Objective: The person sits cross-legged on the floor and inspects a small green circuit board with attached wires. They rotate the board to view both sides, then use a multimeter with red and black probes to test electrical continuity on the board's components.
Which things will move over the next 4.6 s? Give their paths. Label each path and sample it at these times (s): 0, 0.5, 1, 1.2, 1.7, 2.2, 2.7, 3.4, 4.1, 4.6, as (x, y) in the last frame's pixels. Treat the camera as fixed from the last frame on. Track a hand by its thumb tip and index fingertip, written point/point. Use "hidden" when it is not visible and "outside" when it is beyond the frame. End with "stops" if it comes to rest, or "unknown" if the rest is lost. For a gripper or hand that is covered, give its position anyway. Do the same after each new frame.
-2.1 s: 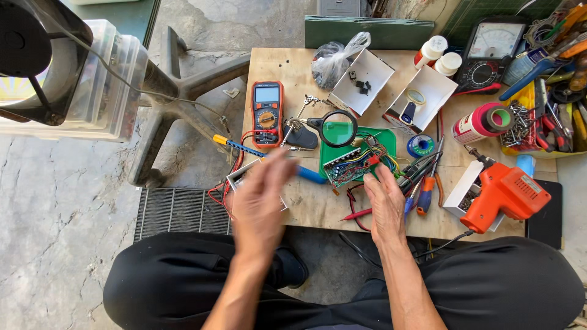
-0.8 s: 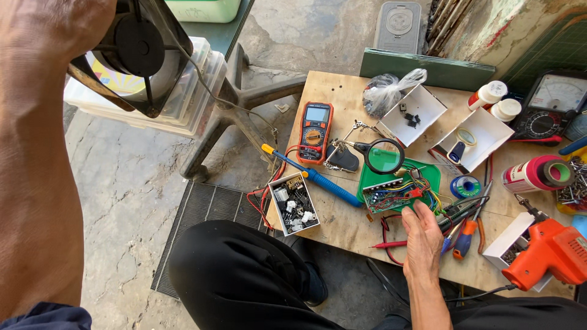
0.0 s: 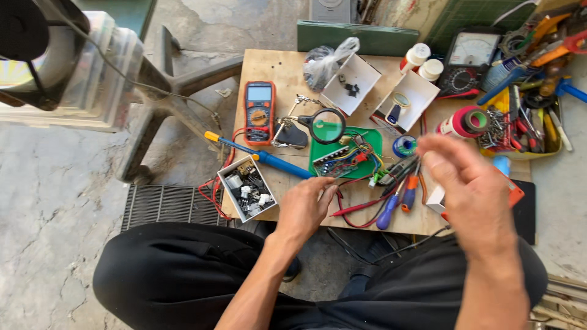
green circuit board with colored wires: (338, 163) (332, 158) (335, 165) (334, 163) (341, 160) (338, 169) (340, 171) (340, 176) (329, 182) (308, 175)
left hand: (338, 187)/(336, 180) (360, 162)/(359, 154) (382, 154)/(378, 144) (386, 155)/(380, 145) (382, 173)/(383, 154) (321, 182)/(314, 168) (319, 181)/(312, 176) (321, 174)/(322, 174) (316, 177)/(317, 175) (325, 179)/(320, 174)
right hand: (427, 160)/(422, 142) (420, 143)/(421, 128) (407, 163)/(403, 146) (404, 162)/(400, 146) (390, 153)/(391, 141) (345, 146)/(352, 137) (382, 142)/(386, 134) (394, 143)/(397, 143) (375, 178)/(373, 176) (361, 192)/(358, 185)

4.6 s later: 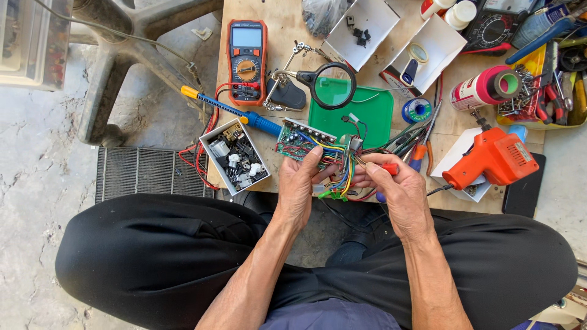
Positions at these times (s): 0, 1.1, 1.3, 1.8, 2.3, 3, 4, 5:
green circuit board with colored wires: (306, 144) (325, 152) (327, 152) (329, 149) (329, 146) (327, 145) (320, 148) (325, 139)
left hand: (326, 149)/(319, 141) (336, 156)/(336, 153) (334, 155)/(336, 151) (339, 170)/(339, 161) (337, 167)/(341, 156) (333, 157)/(339, 157) (338, 158)/(330, 149) (351, 161)/(347, 152)
right hand: (367, 166)/(364, 157) (375, 165)/(378, 162) (376, 163)/(379, 160) (381, 158)/(386, 155) (379, 156)/(382, 154) (376, 156)/(381, 154) (370, 162)/(378, 155) (362, 168)/(398, 136)

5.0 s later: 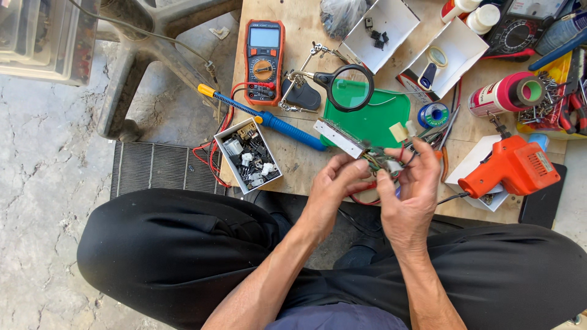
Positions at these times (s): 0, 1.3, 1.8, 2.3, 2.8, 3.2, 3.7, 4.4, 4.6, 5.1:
green circuit board with colored wires: (341, 140) (329, 133) (328, 128) (350, 131) (350, 132) (361, 135) (370, 140) (374, 146) stops
left hand: (368, 164)/(362, 154) (348, 161)/(342, 138) (348, 159)/(339, 137) (354, 162)/(342, 141) (354, 163)/(347, 143) (355, 165)/(354, 146) (362, 171)/(366, 154) (354, 166)/(354, 145) stops
right hand: (378, 171)/(417, 140) (379, 178)/(386, 168) (376, 197)/(397, 159) (363, 168)/(358, 159) (358, 169)/(355, 167) (367, 173)/(369, 173) (397, 154)/(406, 142) (378, 163)/(385, 145) (376, 163)/(382, 145) (375, 165)/(378, 149)

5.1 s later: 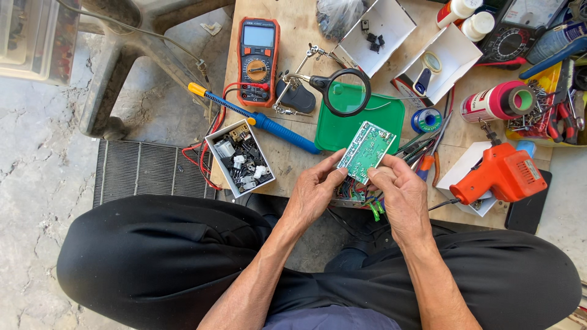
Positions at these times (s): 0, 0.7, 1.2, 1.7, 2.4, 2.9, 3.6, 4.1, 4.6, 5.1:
green circuit board with colored wires: (366, 152) (370, 163) (369, 162) (364, 171) (366, 171) (365, 171) (360, 178) (358, 176) (352, 173) (358, 179)
left hand: (346, 170)/(348, 149) (348, 181)/(350, 157) (358, 183)/(354, 158) (342, 178)/(351, 174) (346, 179)/(353, 178) (363, 189)/(361, 178) (369, 194)/(364, 162) (365, 195)/(355, 172) (362, 194)/(370, 169) (375, 203)/(367, 157)
right hand: (369, 172)/(372, 155) (398, 150)/(399, 143) (399, 155)/(403, 143) (399, 165)/(396, 148) (401, 173)/(405, 150) (397, 171)/(404, 149) (386, 171)/(396, 153) (382, 171)/(391, 154) (381, 172)/(391, 156) (376, 176)/(383, 165)

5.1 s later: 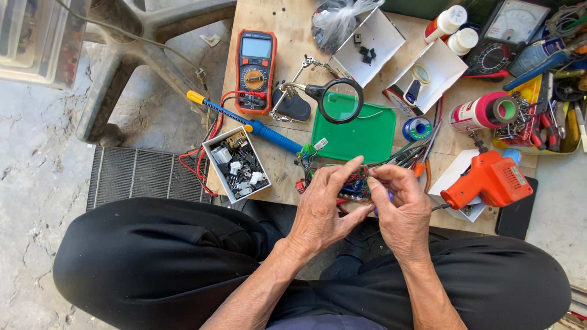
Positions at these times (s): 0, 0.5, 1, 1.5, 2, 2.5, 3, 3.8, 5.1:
green circuit board with colored wires: (353, 183) (352, 187) (350, 185) (350, 178) (347, 172) (345, 172) (344, 172) (347, 173) (380, 201)
left hand: (370, 206)/(361, 161) (372, 206)/(359, 161) (370, 204)/(355, 170) (369, 200)/(366, 173) (366, 197)/(372, 177) (365, 198)/(370, 177) (363, 197)/(370, 176) (363, 196)/(373, 174) (357, 182)/(362, 181)
right hand: (370, 180)/(376, 169) (369, 180)/(374, 168) (368, 177)/(374, 166) (375, 176)/(380, 166) (378, 175)/(384, 166) (375, 177)/(382, 166) (374, 177)/(380, 166) (376, 176)/(382, 166) (393, 176)/(400, 150)

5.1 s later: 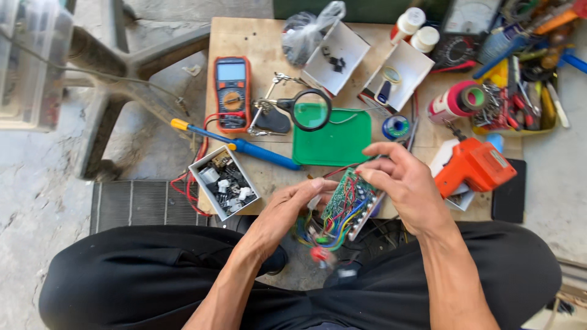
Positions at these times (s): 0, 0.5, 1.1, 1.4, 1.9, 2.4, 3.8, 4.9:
green circuit board with colored wires: (353, 200) (359, 191) (328, 173) (329, 175) (323, 177) (322, 177) (325, 181) (324, 184)
left hand: (325, 185)/(335, 183) (349, 207)/(347, 184) (324, 182)/(319, 174) (321, 183)/(319, 176) (336, 190)/(320, 175) (328, 189)/(315, 174) (325, 192)/(317, 178) (322, 189)/(321, 182)
right hand: (363, 174)/(367, 149) (355, 157)/(358, 143) (357, 185)/(351, 170) (357, 185)/(350, 171) (349, 192)/(344, 174) (347, 189)/(340, 172) (339, 196)/(340, 174) (341, 197)/(342, 176)

